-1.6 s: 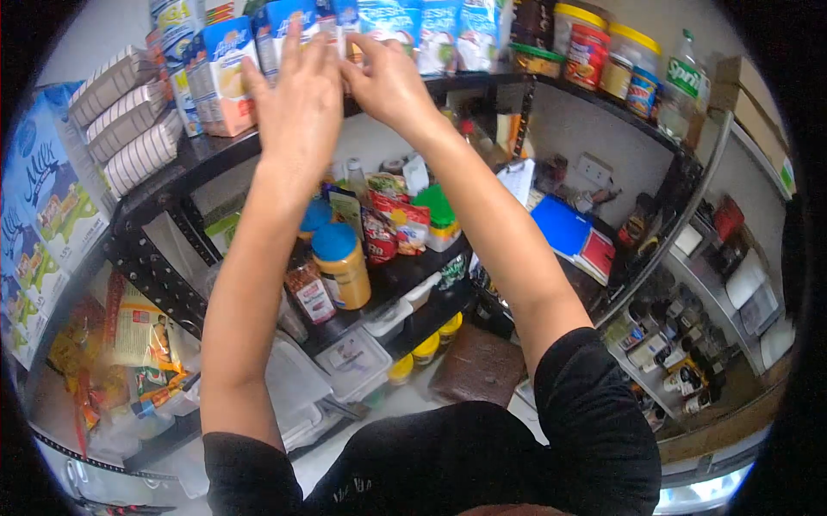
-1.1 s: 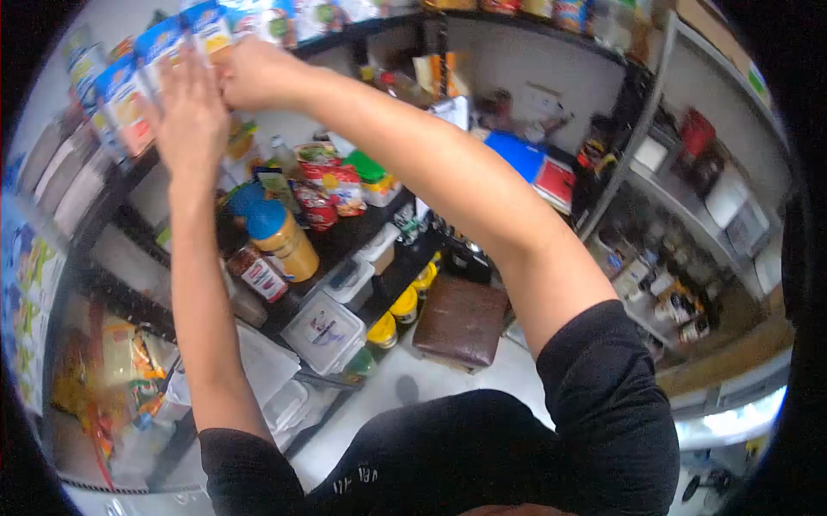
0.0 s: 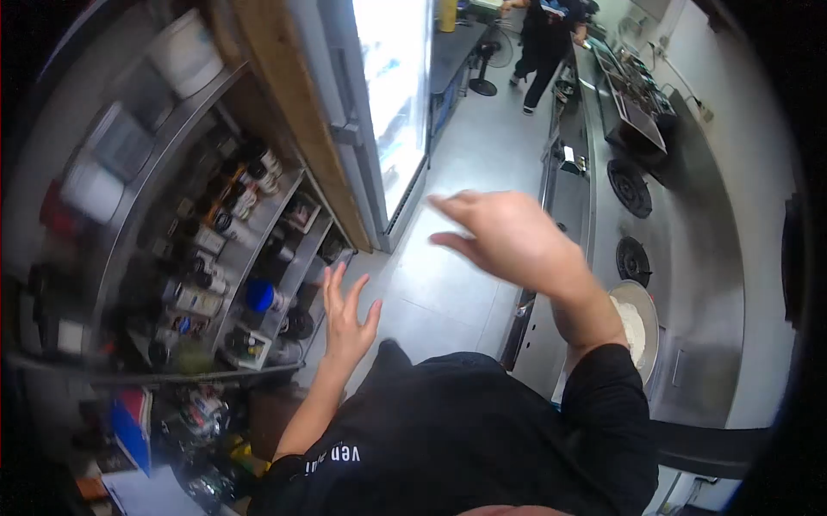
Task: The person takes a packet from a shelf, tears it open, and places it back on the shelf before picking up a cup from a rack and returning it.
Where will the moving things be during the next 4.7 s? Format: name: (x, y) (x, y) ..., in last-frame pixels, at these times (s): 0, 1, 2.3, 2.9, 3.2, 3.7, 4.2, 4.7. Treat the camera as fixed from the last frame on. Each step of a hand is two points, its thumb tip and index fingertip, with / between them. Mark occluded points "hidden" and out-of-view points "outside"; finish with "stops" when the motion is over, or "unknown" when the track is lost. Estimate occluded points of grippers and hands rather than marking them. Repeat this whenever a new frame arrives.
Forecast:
left hand: (376, 300)/(365, 275) (501, 89)/(502, 80) (452, 32)/(444, 28) (443, 25)/(439, 23) (460, 12)/(451, 5) (483, 19)/(477, 12) (487, 24)/(486, 26) (543, 87)/(541, 94)
right hand: (443, 240)/(442, 205) (554, 139)/(554, 139) (473, 61)/(477, 65) (509, 76)/(511, 78) (521, 76)/(525, 80) (553, 93)/(553, 97) (543, 77)/(539, 79) (514, 54)/(511, 58)

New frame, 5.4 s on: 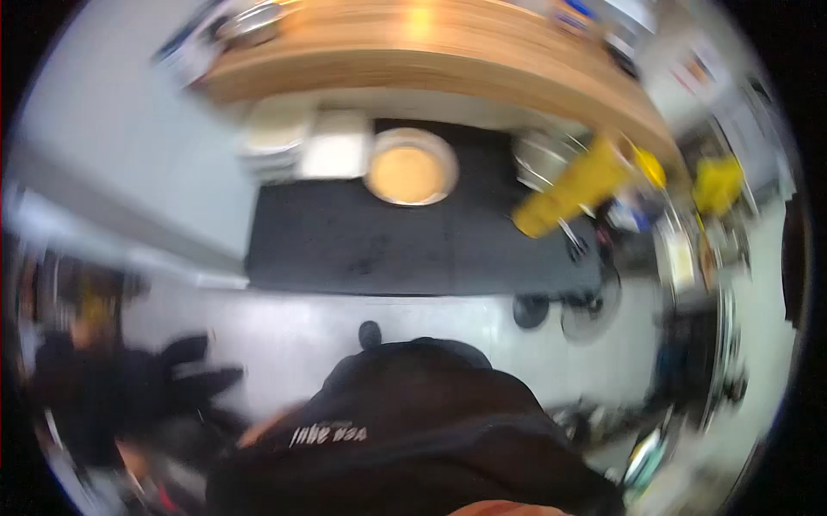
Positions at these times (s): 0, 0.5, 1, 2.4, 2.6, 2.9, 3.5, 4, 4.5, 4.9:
left hand: (313, 403)/(314, 403) (318, 356)/(316, 349) (204, 371)/(188, 362) outside outside outside outside outside outside outside
right hand: (507, 399)/(506, 395) (409, 297)/(401, 290) (209, 317)/(212, 312) outside outside outside/(482, 0) outside/(484, 6) outside (470, 3)/(479, 7) (475, 1)/(481, 4)

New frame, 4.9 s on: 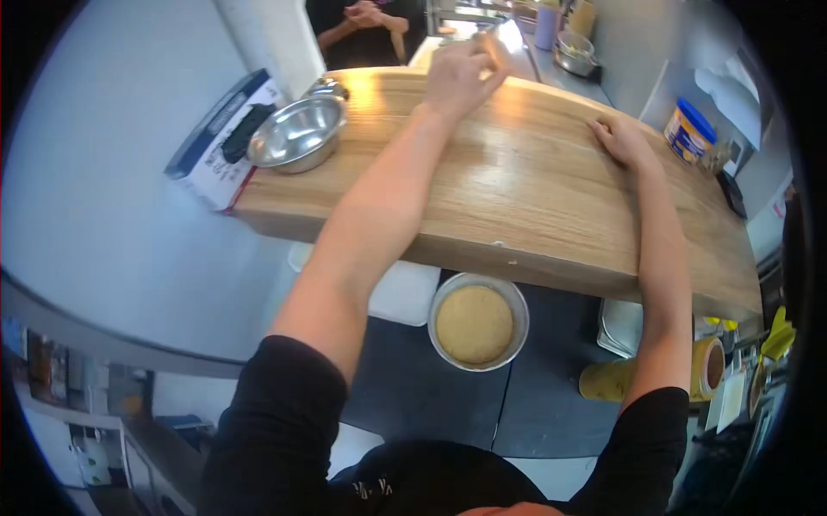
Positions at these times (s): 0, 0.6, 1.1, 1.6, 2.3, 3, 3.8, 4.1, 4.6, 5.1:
left hand: (511, 73)/(492, 66) outside (163, 429)/(165, 430) (159, 410)/(158, 410) (127, 397)/(127, 398) (96, 418)/(99, 422) (89, 474)/(90, 476) unknown
right hand: (592, 123)/(598, 125) (339, 296)/(343, 290) (199, 426)/(204, 422) (121, 368)/(125, 363) (92, 384)/(93, 382) (67, 410)/(69, 409) (81, 438)/(82, 437) (76, 468)/(77, 466) unknown

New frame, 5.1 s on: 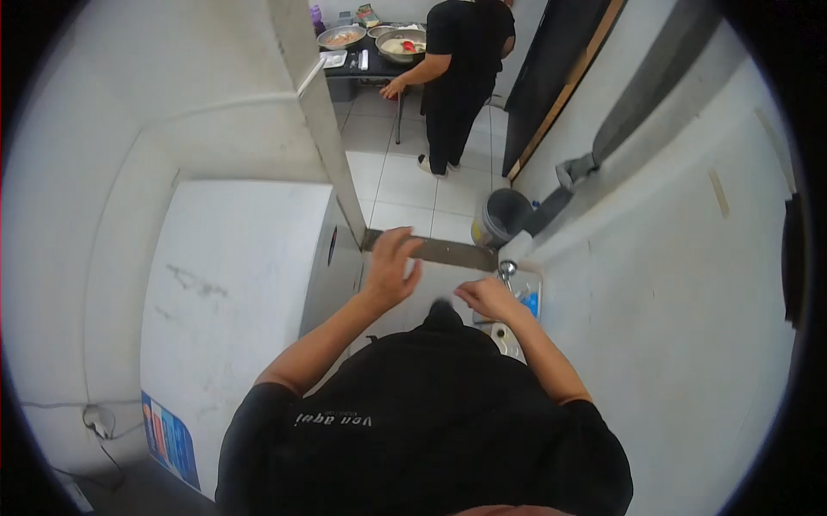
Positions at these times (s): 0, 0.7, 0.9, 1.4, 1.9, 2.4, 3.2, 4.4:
white ceramic cup: hidden hidden hidden hidden (54, 213) (54, 213) (54, 213) (40, 227)
left hand: (418, 258)/(418, 239) (378, 96)/(374, 89) (366, 92)/(359, 87) (293, 96)/(287, 99) (240, 101)/(239, 104) (160, 132)/(160, 136) (62, 187)/(56, 190) (44, 219)/(40, 234)
right hand: (456, 295)/(461, 296) (400, 92)/(404, 94) (360, 89)/(362, 91) (319, 69)/(324, 69) (225, 88)/(227, 88) (170, 119)/(173, 119) (111, 160)/(113, 160) (123, 148)/(126, 149)

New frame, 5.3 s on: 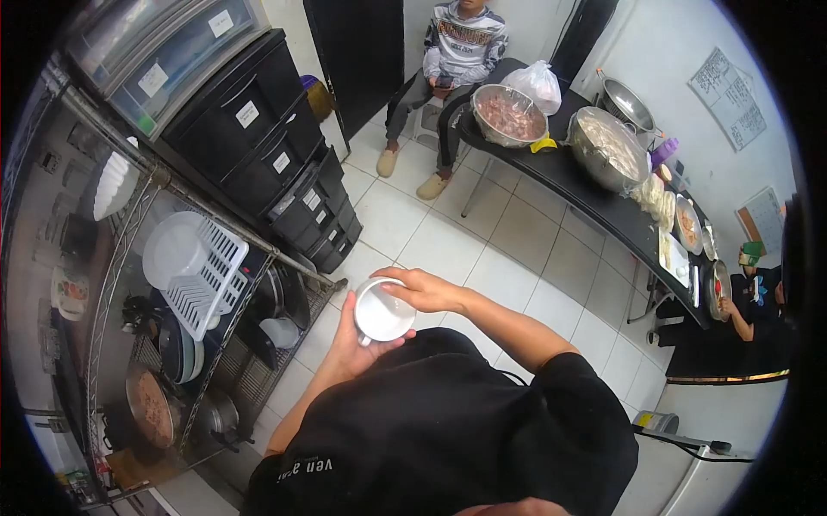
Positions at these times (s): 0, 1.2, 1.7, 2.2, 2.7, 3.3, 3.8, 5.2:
white ceramic cup: (384, 311) (450, 278) (431, 289) (431, 295) (425, 307) (358, 382) (310, 415) (305, 422)
left hand: (345, 286)/(391, 292) (432, 278)/(428, 296) (410, 285)/(409, 307) (412, 287)/(411, 305) (406, 303)/(401, 314) (338, 376)/(334, 381) (296, 399)/(296, 409) (292, 404)/(291, 411)
right hand: (385, 284)/(372, 276) (461, 255)/(456, 258) (441, 262)/(439, 269) (444, 272)/(450, 282) (436, 272)/(445, 286) (348, 372)/(363, 356) (299, 411)/(318, 403) (295, 423)/(313, 412)

